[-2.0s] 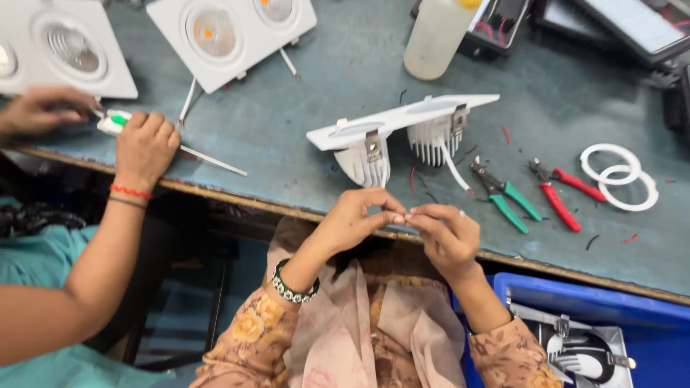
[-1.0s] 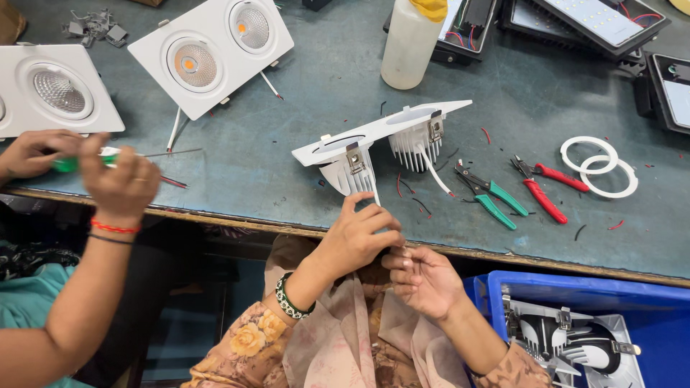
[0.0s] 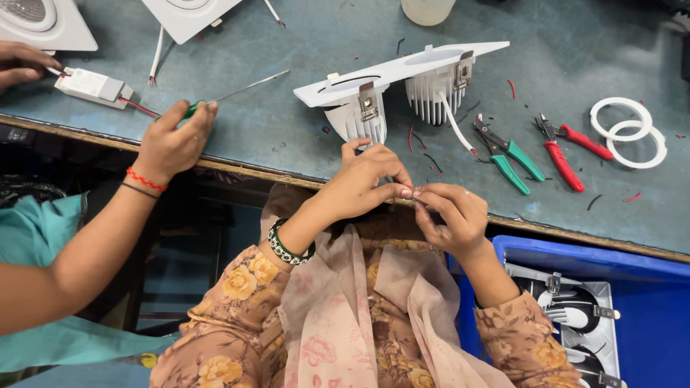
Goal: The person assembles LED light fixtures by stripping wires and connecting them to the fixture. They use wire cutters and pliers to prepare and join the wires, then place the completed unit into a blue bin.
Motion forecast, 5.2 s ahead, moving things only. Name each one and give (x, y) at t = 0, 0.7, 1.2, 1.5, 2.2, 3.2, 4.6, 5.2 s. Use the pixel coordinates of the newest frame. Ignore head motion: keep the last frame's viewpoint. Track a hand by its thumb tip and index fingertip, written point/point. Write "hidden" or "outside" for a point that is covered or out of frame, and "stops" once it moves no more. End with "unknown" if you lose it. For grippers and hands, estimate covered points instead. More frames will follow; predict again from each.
left hand: (408, 195)/(404, 192) (406, 192)/(412, 193) (403, 189)/(402, 183) (411, 195)/(410, 188) (413, 192)/(419, 193) (412, 198)/(416, 193) (402, 200)/(401, 195) (412, 189)/(411, 192)
right hand: (418, 197)/(422, 194) (428, 202)/(422, 204) (423, 199)/(430, 188) (424, 191)/(421, 192) (433, 200)/(423, 203) (424, 197)/(434, 195) (417, 204)/(423, 202) (407, 233)/(401, 232)

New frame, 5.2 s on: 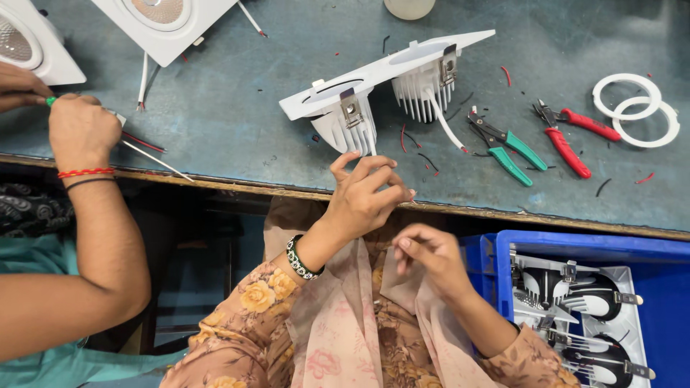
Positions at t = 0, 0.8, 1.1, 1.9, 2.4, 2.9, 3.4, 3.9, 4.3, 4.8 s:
left hand: (407, 193)/(405, 197) (409, 193)/(411, 195) (413, 194)/(409, 198) (403, 206)/(405, 204) (402, 209)/(403, 206) (406, 205)/(404, 202) (414, 199)/(412, 201) (410, 197)/(404, 202) (404, 205)/(406, 204) (409, 199)/(407, 201)
right hand: (404, 239)/(398, 238) (422, 200)/(419, 207) (419, 221)/(415, 233) (415, 215)/(418, 209) (428, 210)/(422, 206) (419, 209)/(422, 207) (422, 207)/(416, 209) (415, 226)/(410, 233) (423, 215)/(421, 206) (424, 202)/(430, 200)

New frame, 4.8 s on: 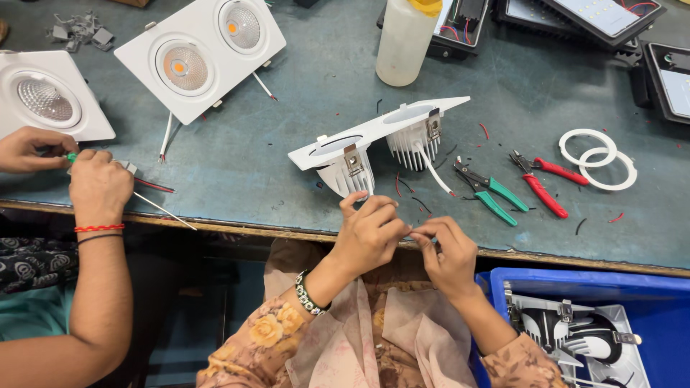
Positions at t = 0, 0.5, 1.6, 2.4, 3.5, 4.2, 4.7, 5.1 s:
white twin-head LED downlight fixture with heat sinks and wire leads: (381, 140) (381, 140) (381, 140) (381, 140) (352, 150) (346, 155) stops
left hand: (402, 231)/(400, 232) (409, 230)/(406, 229) (394, 224)/(393, 225) (381, 236)/(351, 190) (383, 215)/(381, 198) (413, 237)/(415, 225) (419, 242)/(417, 231) (419, 248)/(419, 237)
right hand: (415, 233)/(421, 231) (417, 235)/(409, 237) (408, 229)/(412, 228) (445, 233)/(439, 235) (410, 218)/(405, 212) (435, 236)/(432, 229) (440, 230)/(439, 232) (438, 240)/(434, 243)

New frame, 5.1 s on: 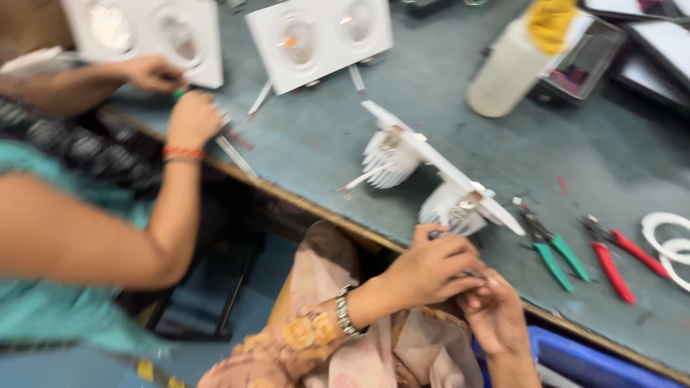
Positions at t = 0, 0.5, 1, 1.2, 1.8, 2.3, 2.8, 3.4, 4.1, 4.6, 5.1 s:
left hand: (476, 284)/(479, 272) (472, 290)/(476, 280) (464, 289)/(472, 289) (467, 268)/(467, 262) (463, 270)/(459, 263) (458, 276)/(456, 269) (455, 279)/(453, 271) (449, 281)/(446, 273) (453, 278)/(451, 273) (446, 284)/(445, 278) (444, 280)/(441, 276)
right hand: (489, 281)/(484, 282) (472, 292)/(467, 293) (480, 313)/(476, 318) (489, 287)/(495, 283) (472, 274)/(478, 273) (470, 292)/(483, 281) (469, 281)/(474, 281) (471, 299)/(479, 290) (463, 289)/(465, 290) (460, 314)/(451, 319) (452, 284)/(458, 286)

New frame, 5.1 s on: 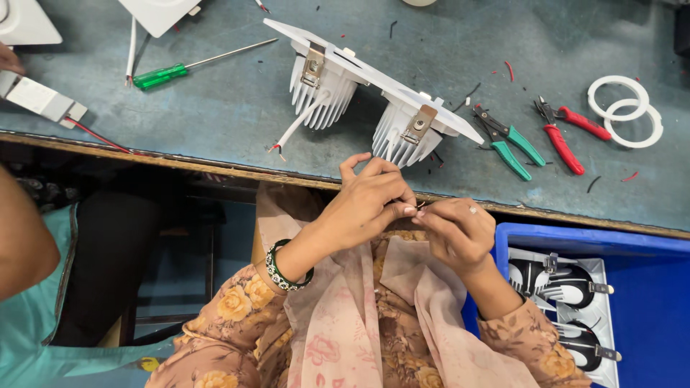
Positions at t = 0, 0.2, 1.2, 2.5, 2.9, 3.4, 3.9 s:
left hand: (409, 211)/(405, 208) (419, 206)/(413, 203) (416, 214)/(413, 207) (423, 215)/(421, 209) (424, 210)/(418, 208) (425, 206)/(424, 200) (424, 216)/(421, 209)
right hand: (418, 212)/(424, 214) (425, 212)/(429, 212) (444, 214)/(451, 208) (443, 221)/(441, 216) (440, 217)/(445, 214) (454, 239)/(444, 243) (438, 214)/(439, 211)

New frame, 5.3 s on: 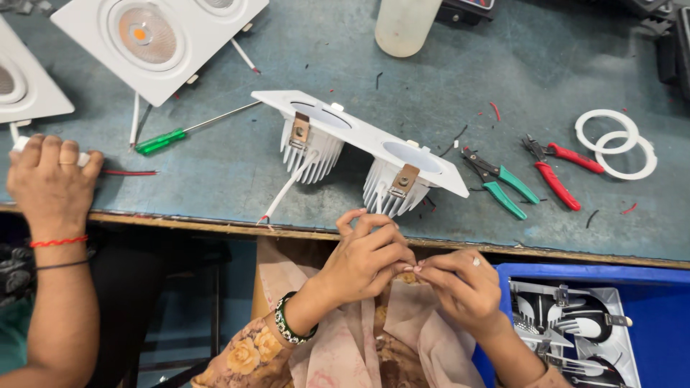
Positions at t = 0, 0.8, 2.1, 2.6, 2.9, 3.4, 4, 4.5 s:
white twin-head LED downlight fixture with heat sinks and wire leads: (356, 150) (356, 150) (356, 150) (356, 150) (356, 150) (356, 150) (356, 150) (389, 163)
left hand: (407, 266)/(408, 259) (404, 254)/(404, 253) (426, 265)/(426, 253) (435, 269)/(432, 257) (427, 262)/(425, 255) (414, 255)/(420, 253) (200, 139)/(178, 128) (339, 155)/(342, 121)
right hand: (423, 274)/(421, 270) (424, 251)/(416, 254) (445, 255)/(447, 253) (447, 260)/(450, 250) (443, 255)/(448, 257) (440, 267)/(436, 275) (445, 266)/(437, 266) (434, 271)/(427, 272)

